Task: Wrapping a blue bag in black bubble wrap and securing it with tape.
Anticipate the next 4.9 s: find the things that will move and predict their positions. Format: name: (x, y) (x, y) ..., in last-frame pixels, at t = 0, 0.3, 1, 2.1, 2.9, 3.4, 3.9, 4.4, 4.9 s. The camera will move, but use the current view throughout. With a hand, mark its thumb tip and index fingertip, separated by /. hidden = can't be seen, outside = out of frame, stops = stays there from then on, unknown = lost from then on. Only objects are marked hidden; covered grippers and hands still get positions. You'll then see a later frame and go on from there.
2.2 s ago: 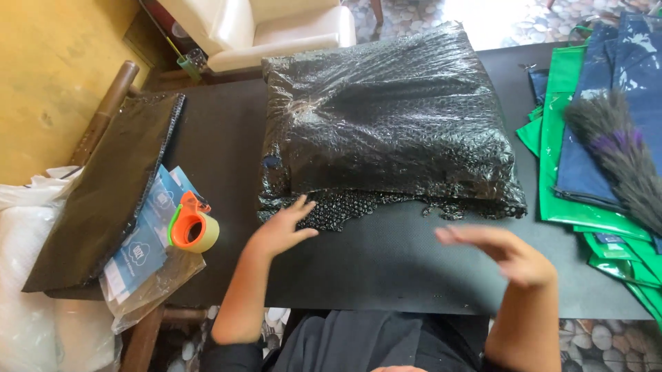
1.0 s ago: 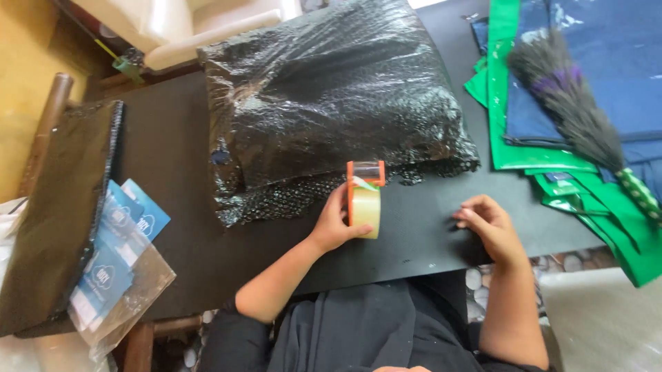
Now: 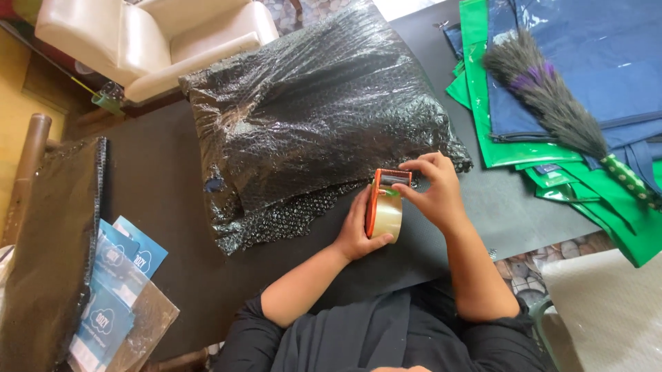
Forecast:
orange tape dispenser with clear tape roll: (387, 207) (387, 206) (385, 206) (388, 207) (393, 210) (393, 212) (394, 215) (398, 217) (402, 228)
strip of clear tape: hidden hidden hidden hidden (423, 172) (419, 178) (417, 191) (426, 197) (439, 190)
left hand: (391, 242)/(369, 186) (391, 235)/(372, 206) (389, 234)/(374, 232) (392, 249)/(386, 232) (386, 245)/(381, 238) (384, 245)/(381, 241) (383, 244)/(381, 240) (391, 248)/(384, 241) (394, 258)/(383, 251)
right hand: (395, 186)/(402, 167) (405, 184)/(410, 185) (410, 189)/(418, 193) (412, 200)/(422, 203) (424, 162)/(439, 163) (415, 164)/(432, 164) (409, 176)/(423, 176) (418, 184)/(431, 189) (441, 182)/(457, 183)

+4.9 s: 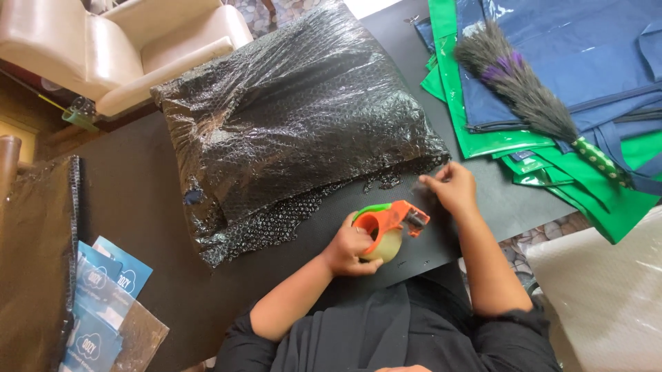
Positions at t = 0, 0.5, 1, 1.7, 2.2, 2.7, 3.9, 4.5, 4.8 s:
orange tape dispenser with clear tape roll: (385, 229) (380, 226) (377, 222) (376, 220) (373, 212) (374, 212) (374, 216) (379, 224) (382, 224)
strip of clear tape: (420, 188) (534, 202) (558, 221) (547, 224) (543, 220) stops
left hand: (380, 260)/(369, 254) (376, 254)/(368, 251) (370, 254)/(369, 243) (372, 252)/(373, 242) (383, 250)/(379, 227) (382, 250)/(380, 226) (372, 249)/(370, 239) (375, 256)/(370, 246) (375, 255)/(370, 246)
right hand: (421, 180)/(437, 180) (536, 199)/(538, 196) (564, 220)/(579, 197) (551, 221)/(585, 216) (420, 192)/(432, 177) (392, 191)/(394, 189) (391, 205)/(402, 207) (418, 182)/(434, 178) (418, 177)/(435, 180)

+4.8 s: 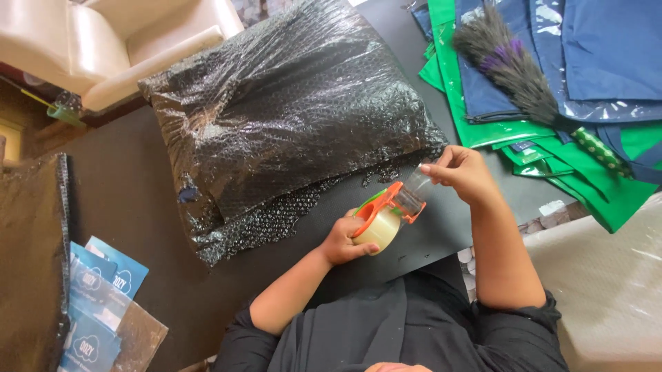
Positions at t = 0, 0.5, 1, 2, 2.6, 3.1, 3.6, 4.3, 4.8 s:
strip of clear tape: (416, 182) (415, 197) (516, 198) (538, 214) (540, 212) (555, 208) stops
left hand: (377, 250)/(372, 240) (381, 248)/(374, 242) (381, 247)/(364, 244) (373, 247)/(371, 239) (373, 247)/(371, 238) (373, 247)/(371, 238) (373, 248)/(371, 239) (381, 247)/(379, 232) (390, 252)/(387, 231)
right hand: (421, 169)/(439, 172) (405, 187)/(418, 191) (513, 193)/(528, 192) (535, 221)/(538, 200) (528, 221)/(551, 196) (558, 224)/(577, 206) (551, 226)/(578, 217) (513, 204)/(531, 199) (406, 197)/(415, 180)

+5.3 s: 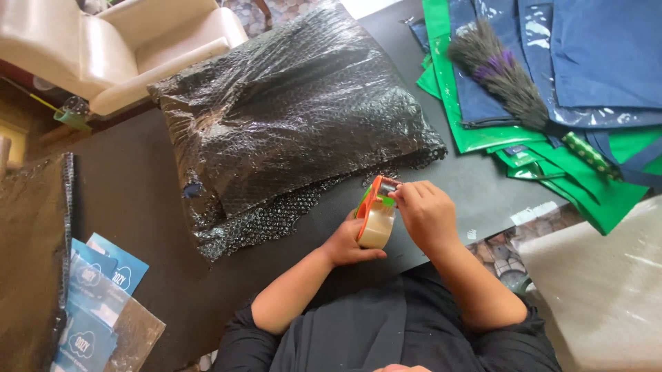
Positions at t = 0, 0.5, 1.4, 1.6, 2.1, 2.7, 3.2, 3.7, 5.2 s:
orange tape dispenser with clear tape roll: (376, 215) (375, 213) (379, 213) (383, 214) (381, 214) (385, 218) (386, 219) stops
strip of clear tape: hidden hidden (412, 186) (413, 177) (413, 172) (409, 190) (412, 195) (415, 197) (518, 202)
left hand: (381, 260)/(378, 239) (383, 254)/(378, 241) (374, 245)/(366, 239) (379, 251)/(371, 240) (375, 243)/(369, 242) (378, 247)/(370, 244) (377, 250)/(370, 245) stops
right hand: (396, 192)/(402, 198) (394, 198)/(405, 201) (426, 183)/(435, 184) (422, 170)/(433, 173) (415, 165)/(430, 169) (403, 179)/(415, 182) (403, 184)/(414, 188) (406, 185)/(416, 188) (519, 198)/(532, 193)

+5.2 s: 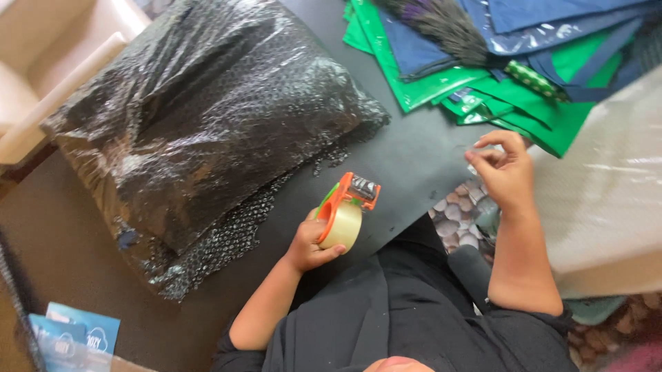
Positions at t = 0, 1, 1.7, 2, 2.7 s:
orange tape dispenser with clear tape roll: (343, 214) (340, 210) (341, 211) (341, 209) (327, 200)
strip of clear tape: (465, 163) (459, 187) stops
left hand: (342, 249)/(337, 243) (338, 246)/(334, 238) (339, 247)/(335, 239) (339, 247)/(334, 239) (342, 236)/(330, 217)
right hand: (468, 152)/(480, 144) (463, 186)/(476, 162) (455, 183)/(479, 162) (468, 177)/(494, 161) (339, 174)/(350, 145)

